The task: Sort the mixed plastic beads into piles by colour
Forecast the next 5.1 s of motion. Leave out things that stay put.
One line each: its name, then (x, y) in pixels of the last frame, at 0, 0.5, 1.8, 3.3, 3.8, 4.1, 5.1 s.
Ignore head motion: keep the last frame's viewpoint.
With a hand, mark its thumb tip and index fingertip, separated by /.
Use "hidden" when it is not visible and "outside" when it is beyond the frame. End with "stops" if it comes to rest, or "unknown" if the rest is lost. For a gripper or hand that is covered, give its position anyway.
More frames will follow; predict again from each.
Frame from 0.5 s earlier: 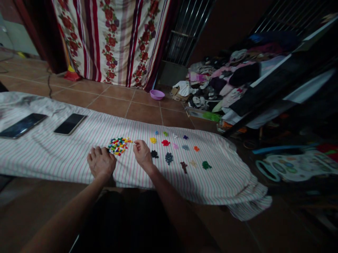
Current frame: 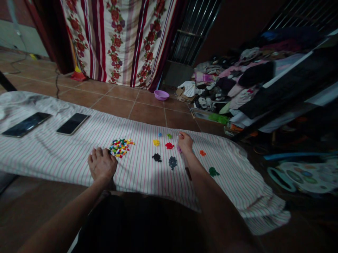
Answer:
red plastic bead: hidden hidden hidden (127, 148) (132, 146) (141, 142) (170, 143)
right hand: (181, 136)/(178, 133) (180, 140)/(177, 135) (190, 135)/(189, 129) (127, 151)/(126, 151) (133, 149)/(132, 146) (143, 145)/(140, 142) (173, 143)/(170, 142)

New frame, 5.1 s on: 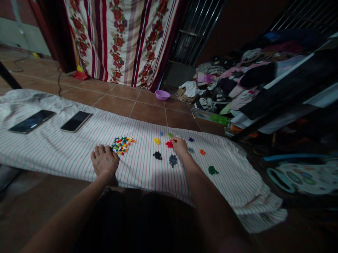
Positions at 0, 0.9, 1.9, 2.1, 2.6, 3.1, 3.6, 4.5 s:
yellow plastic bead: hidden hidden (130, 144) (132, 144) (160, 136) (157, 138) (157, 138) hidden
right hand: (174, 142)/(170, 141) (140, 142)/(135, 141) (131, 148)/(130, 145) (134, 146)/(133, 144) (162, 138)/(159, 135) (161, 140)/(156, 138) (161, 141)/(156, 136) (165, 136)/(160, 133)

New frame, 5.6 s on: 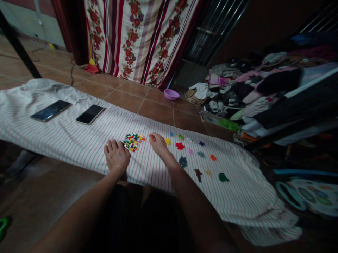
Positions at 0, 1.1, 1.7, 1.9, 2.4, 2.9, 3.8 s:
orange plastic bead: (145, 139) (145, 139) (143, 139) (143, 139) (151, 137) (170, 139) (217, 159)
right hand: (152, 139)/(149, 137) (164, 140)/(161, 141) (144, 140)/(144, 139) (145, 140)/(144, 140) (152, 140)/(150, 138) (170, 142)/(168, 140) (221, 160)/(217, 158)

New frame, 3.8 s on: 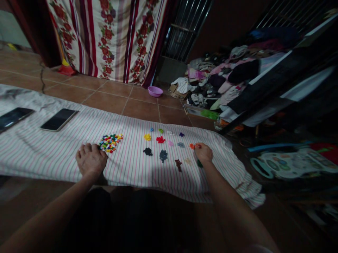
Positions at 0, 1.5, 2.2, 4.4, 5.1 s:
right hand: (198, 147)/(196, 146) (126, 138)/(123, 136) (126, 138)/(123, 137) unknown

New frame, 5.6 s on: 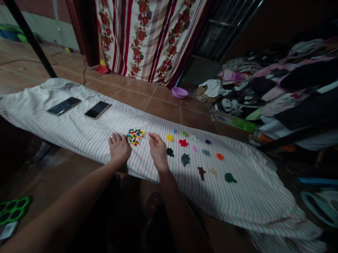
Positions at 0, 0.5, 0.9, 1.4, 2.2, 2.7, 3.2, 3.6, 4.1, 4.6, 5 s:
pink plastic bead: hidden (145, 140) (144, 137) (144, 135) (146, 135) (146, 138) (144, 140) (174, 138) (200, 149) (196, 148) (195, 148)
left hand: (128, 143)/(124, 138) (133, 145)/(125, 136) (135, 145)/(128, 133) (138, 142)/(134, 131) (133, 150)/(129, 140) (139, 149)/(133, 139) (142, 149)/(140, 137) (149, 154)/(148, 143) (153, 151)/(151, 143) (153, 148)/(151, 140) (151, 146)/(149, 139)
right hand: (152, 139)/(148, 135) (151, 144)/(145, 141) (148, 141)/(143, 136) (146, 138)/(144, 136) (149, 138)/(146, 135) (150, 140)/(146, 139) (147, 143)/(144, 141) (175, 141)/(173, 139) (202, 151)/(199, 148) (199, 154)/(195, 147) (197, 152)/(194, 146)

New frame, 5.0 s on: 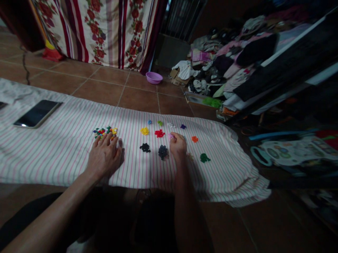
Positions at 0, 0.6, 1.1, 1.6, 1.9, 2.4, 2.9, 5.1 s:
orange plastic bead: hidden hidden hidden (111, 143) (110, 143) (112, 143) (118, 144) (198, 138)
left hand: (119, 148)/(118, 138) (108, 146)/(107, 137) (101, 147)/(100, 140) (96, 149)/(98, 142) (93, 151)/(93, 151) (96, 156)/(95, 143) (92, 151)/(86, 140) (87, 152)/(85, 144)
right hand: (173, 139)/(170, 134) (177, 138)/(174, 132) (149, 133)/(144, 129) (111, 146)/(110, 145) (110, 147)/(110, 147) (115, 146)/(110, 145) (120, 146)/(116, 146) (201, 138)/(200, 136)

